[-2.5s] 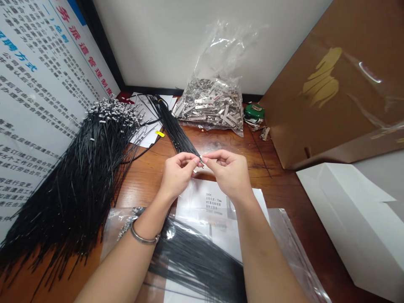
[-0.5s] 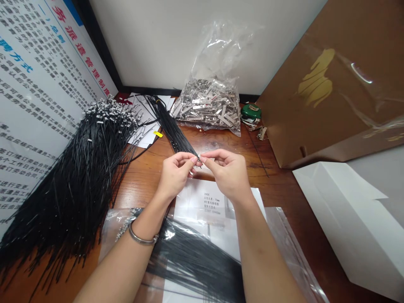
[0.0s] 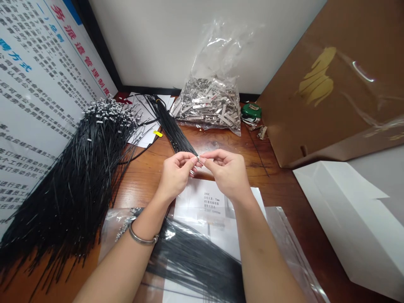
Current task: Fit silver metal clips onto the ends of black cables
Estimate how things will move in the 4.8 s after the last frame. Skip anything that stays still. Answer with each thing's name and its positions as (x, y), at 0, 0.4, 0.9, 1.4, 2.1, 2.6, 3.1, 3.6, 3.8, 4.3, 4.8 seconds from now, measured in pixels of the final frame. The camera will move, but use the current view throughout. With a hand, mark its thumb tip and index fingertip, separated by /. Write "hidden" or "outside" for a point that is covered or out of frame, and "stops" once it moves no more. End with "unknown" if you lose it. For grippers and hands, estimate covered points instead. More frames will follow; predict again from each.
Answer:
thin black cable: (161, 231) (162, 231) (161, 231) (167, 227) (173, 225) (174, 225) (173, 224) (176, 218) (192, 218) (132, 150) hidden
small silver metal clip: (198, 157) (198, 158) (196, 157) (196, 155) (196, 155) (196, 156) (196, 156) (212, 146) (227, 142) hidden hidden
left hand: (201, 157)/(197, 161) (201, 158)/(197, 162) (199, 157)/(196, 160) (198, 156)/(197, 157) (199, 157)/(198, 158) (198, 156)/(195, 159) (199, 158)/(195, 161) (205, 161)/(201, 160) (215, 180)/(220, 177) (139, 138)/(156, 138) (116, 134)/(141, 125)
right hand: (199, 159)/(200, 159) (199, 160)/(200, 160) (199, 159)/(198, 159) (201, 157)/(196, 159) (201, 157)/(196, 159) (201, 156)/(197, 159) (202, 158)/(196, 160) (214, 148)/(211, 148) (228, 143)/(226, 144) (206, 153)/(206, 155) (192, 166)/(189, 166)

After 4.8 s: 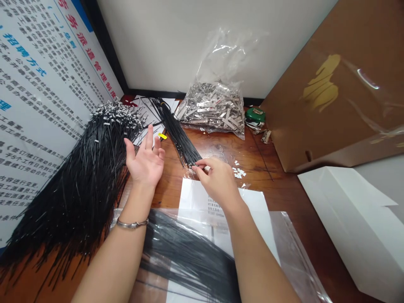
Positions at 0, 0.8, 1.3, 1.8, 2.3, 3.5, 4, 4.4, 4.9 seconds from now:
thin black cable: hidden (168, 142) (175, 164) (166, 200) (167, 194) (180, 220) (168, 230) stops
small silver metal clip: hidden hidden hidden hidden hidden (220, 151) (205, 154) stops
left hand: (125, 135)/(148, 127) (204, 164)/(202, 173) (201, 161)/(202, 174) (212, 187)/(216, 181) (202, 158)/(214, 181) (203, 154)/(201, 167) (204, 154)/(201, 166) (207, 156)/(203, 163) (208, 159)/(204, 163)
right hand: (197, 168)/(194, 168) (210, 157)/(208, 160) (206, 156)/(206, 158) (226, 144)/(227, 147) (224, 146)/(226, 149) (221, 153)/(221, 154) (205, 155)/(207, 153) stops

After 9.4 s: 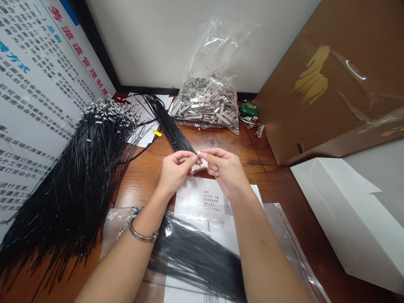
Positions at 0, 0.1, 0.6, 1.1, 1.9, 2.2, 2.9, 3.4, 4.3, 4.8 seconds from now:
right hand: (200, 155)/(202, 154) (201, 155)/(203, 154) (201, 157)/(203, 156) (201, 157)/(203, 156) (200, 156)/(203, 156) (201, 156)/(203, 155) (198, 157)/(200, 158) (199, 158)/(201, 159) (201, 160)/(204, 162) (199, 158)/(202, 159)

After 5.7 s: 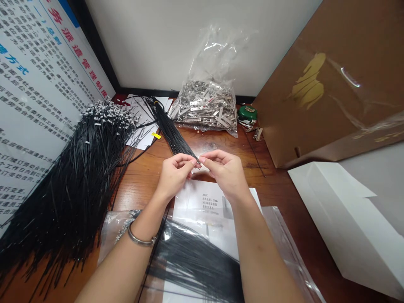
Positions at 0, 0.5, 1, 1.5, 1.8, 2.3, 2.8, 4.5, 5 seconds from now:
thin black cable: (161, 231) (162, 231) (162, 231) (162, 231) (164, 230) (164, 230) (163, 230) (174, 219) hidden
small silver metal clip: (198, 159) (198, 160) (197, 159) (196, 160) (197, 159) (197, 160) (197, 161) (219, 145) hidden
left hand: (199, 160)/(196, 163) (199, 159)/(195, 162) (200, 159)/(195, 162) (200, 160)/(196, 163) (197, 161)/(198, 164) (195, 164)/(199, 165) (195, 164)/(199, 168) (208, 170)/(208, 169) (191, 167)/(195, 160)
right hand: (199, 158)/(201, 160) (198, 158)/(200, 160) (197, 160)/(199, 160) (196, 161)/(199, 161) (199, 160)/(199, 160) (201, 161)/(199, 162) (200, 161)/(200, 163) (219, 143)/(219, 149) (240, 140)/(230, 146)

